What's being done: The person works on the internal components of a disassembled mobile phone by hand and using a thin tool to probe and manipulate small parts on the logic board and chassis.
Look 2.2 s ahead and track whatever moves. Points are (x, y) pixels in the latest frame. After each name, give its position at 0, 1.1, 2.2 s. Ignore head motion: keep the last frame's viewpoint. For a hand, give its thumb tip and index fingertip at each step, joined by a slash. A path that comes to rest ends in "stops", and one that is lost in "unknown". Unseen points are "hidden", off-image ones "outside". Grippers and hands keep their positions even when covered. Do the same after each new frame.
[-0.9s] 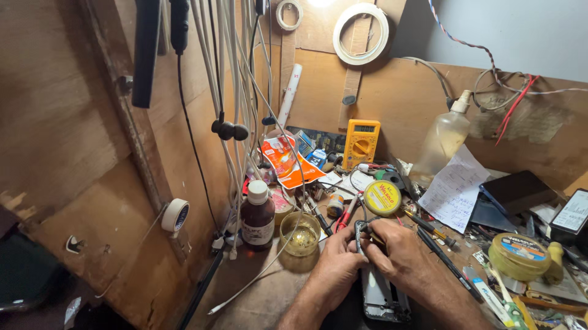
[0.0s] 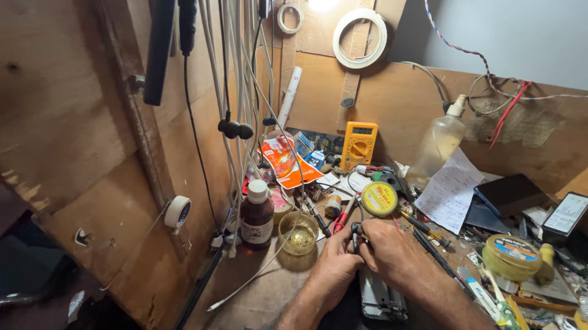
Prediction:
thin yellow and black tool: (362, 238) (413, 260) (453, 223)
left hand: (366, 261)/(371, 240) (365, 261)/(371, 233) (365, 256)/(358, 219)
right hand: (361, 245)/(367, 239) (405, 266)/(408, 255) (449, 220)/(446, 221)

